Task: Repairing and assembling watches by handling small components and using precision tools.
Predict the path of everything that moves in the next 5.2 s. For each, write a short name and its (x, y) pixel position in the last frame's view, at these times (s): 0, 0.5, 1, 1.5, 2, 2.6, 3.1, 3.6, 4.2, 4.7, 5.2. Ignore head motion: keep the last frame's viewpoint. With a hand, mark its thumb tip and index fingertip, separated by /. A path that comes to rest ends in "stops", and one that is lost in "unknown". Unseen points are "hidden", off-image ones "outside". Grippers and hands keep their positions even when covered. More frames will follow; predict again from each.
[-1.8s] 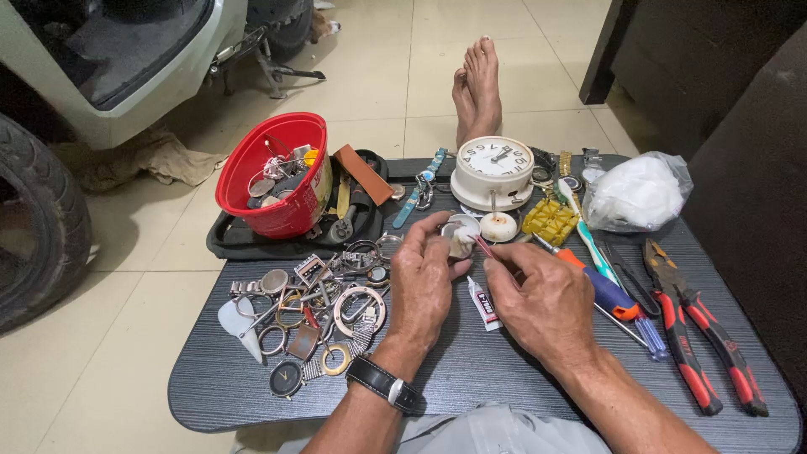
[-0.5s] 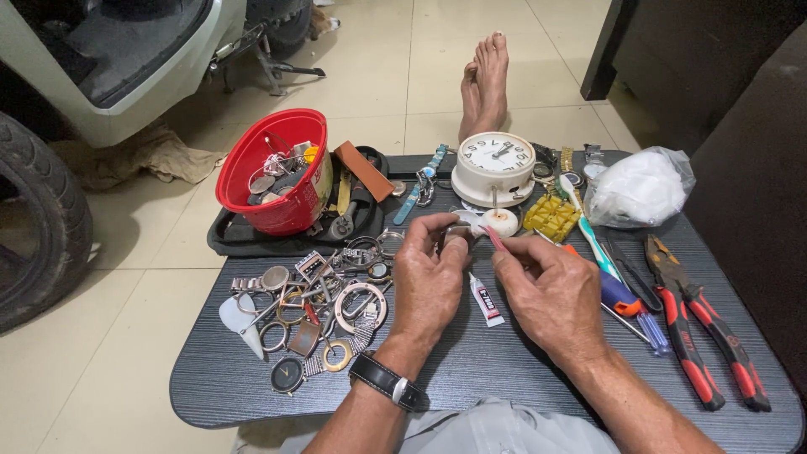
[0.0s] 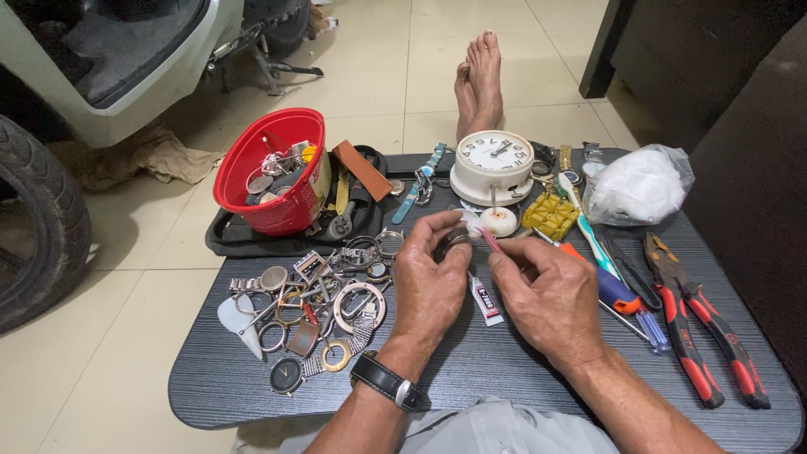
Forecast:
pink tweezers with cotton wad: (490, 241) (487, 242) (485, 244) (483, 248) (483, 246) (488, 245) (484, 246) (487, 243) (479, 248) stops
left hand: (464, 250)/(458, 216) (470, 245)/(469, 219) (466, 240)/(469, 224) (468, 249)/(467, 221) (461, 244)/(453, 216) (451, 235)/(443, 217) (452, 238)/(445, 214) (459, 241)/(447, 214) (462, 244)/(452, 213) (443, 247)/(446, 211) (441, 242)/(442, 208)
right hand: (495, 259)/(492, 250) (493, 261)/(491, 252) (490, 266)/(487, 254) (491, 272)/(487, 256) (492, 264)/(487, 257) (495, 264)/(491, 257) (491, 265)/(486, 255) (492, 261)/(490, 251) (485, 264)/(481, 256) stops

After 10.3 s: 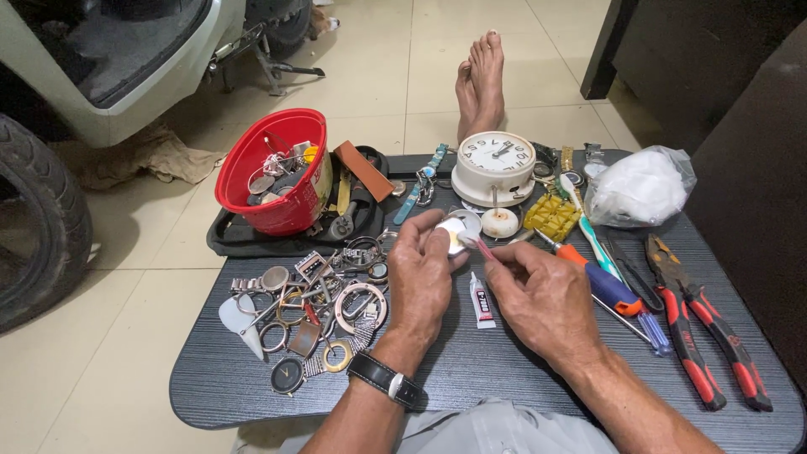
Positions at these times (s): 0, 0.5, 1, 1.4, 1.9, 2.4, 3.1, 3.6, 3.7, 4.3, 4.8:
round metal watch case: (450, 236) (465, 246) (465, 245) (456, 240) (465, 245) (464, 247) (460, 244) (456, 241) stops
left hand: (442, 233)/(438, 214) (447, 233)/(459, 219) (448, 232)/(461, 221) (438, 229)/(448, 215) (447, 234)/(460, 222) (448, 231)/(461, 220) (450, 234)/(453, 220) (446, 232)/(448, 217) (441, 229)/(448, 216) (440, 231)/(443, 216) (445, 233)/(439, 216)

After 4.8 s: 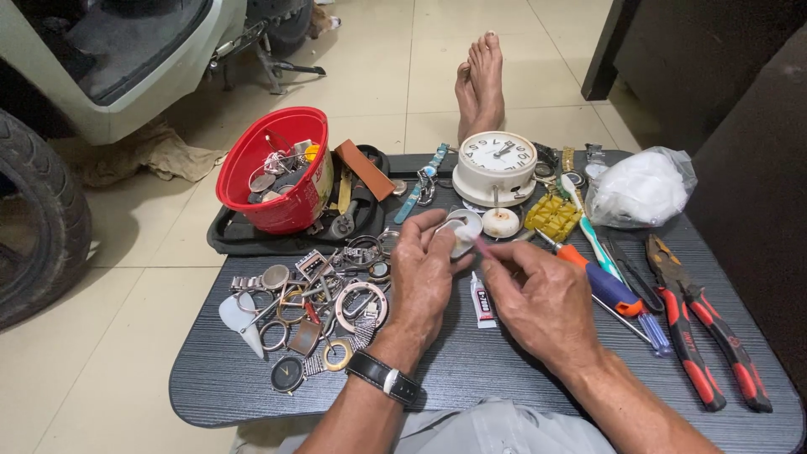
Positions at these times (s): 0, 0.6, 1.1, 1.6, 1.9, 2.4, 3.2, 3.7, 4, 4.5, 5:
pink tweezers with cotton wad: (483, 248) (491, 239) (485, 245) (481, 252) (470, 263) (481, 246) (499, 239) (496, 236) (491, 240) (487, 249) (489, 246)
left hand: (446, 231)/(440, 214) (454, 236)/(449, 213) (459, 237)/(450, 213) (442, 232)/(439, 209) (438, 233)/(442, 211) (453, 218)/(466, 216) (453, 231)/(443, 211) (437, 215)/(461, 226) (462, 225)/(477, 229) (443, 227)/(452, 217) (448, 228)/(460, 218)
right hand: (488, 266)/(482, 256) (494, 263)/(492, 255) (492, 267)/(489, 257) (489, 269)/(485, 261) (478, 277)/(472, 271) (489, 260)/(485, 255) (505, 263)/(504, 254) (501, 258)/(500, 247) (490, 259)/(491, 247) (491, 265)/(487, 256) (490, 263)/(489, 254)

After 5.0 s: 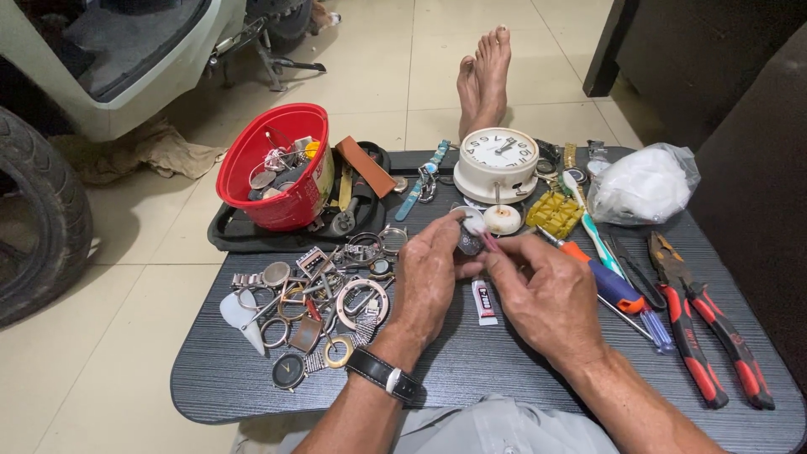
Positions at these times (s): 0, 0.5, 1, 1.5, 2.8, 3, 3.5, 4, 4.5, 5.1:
pink tweezers with cotton wad: (489, 242) (479, 250) (483, 247) (482, 248) (488, 244) (479, 255) stops
right hand: (490, 259)/(489, 250) (481, 268)/(481, 259) (487, 265)/(484, 258) (489, 266)/(482, 256) (492, 260)/(488, 255) (485, 271)/(479, 264) (487, 266)/(485, 257) (486, 268)/(485, 258) (483, 268)/(478, 259) (484, 264)/(487, 255)

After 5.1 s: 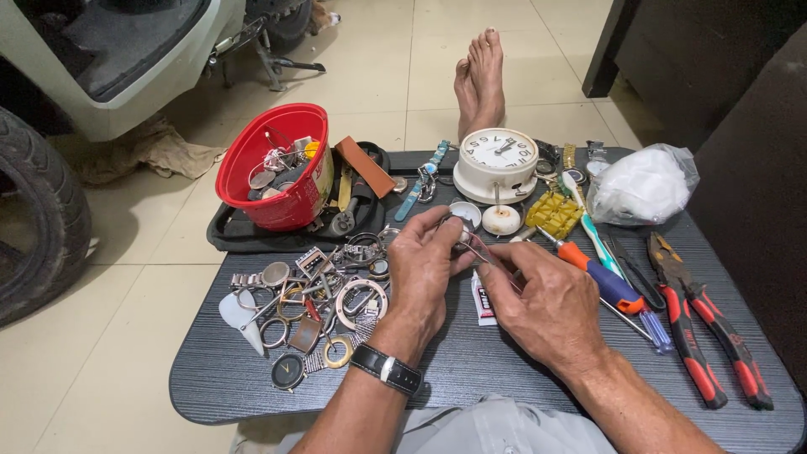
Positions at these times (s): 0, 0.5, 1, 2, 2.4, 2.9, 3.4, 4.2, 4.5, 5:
left hand: (456, 222)/(445, 210) (455, 222)/(442, 209) (444, 227)/(446, 206) (441, 229)/(444, 205) (445, 229)/(450, 206) (448, 227)/(446, 208) (450, 228)/(448, 208) (443, 226)/(445, 206) (436, 225)/(446, 207) (435, 223)/(443, 205)
right hand: (483, 264)/(486, 255) (483, 264)/(488, 254) (498, 259)/(493, 254) (486, 270)/(483, 265) (497, 258)/(492, 252) (486, 269)/(485, 263) (493, 262)/(491, 258) (492, 268)/(487, 262) (486, 275)/(481, 268) (486, 268)/(486, 262)

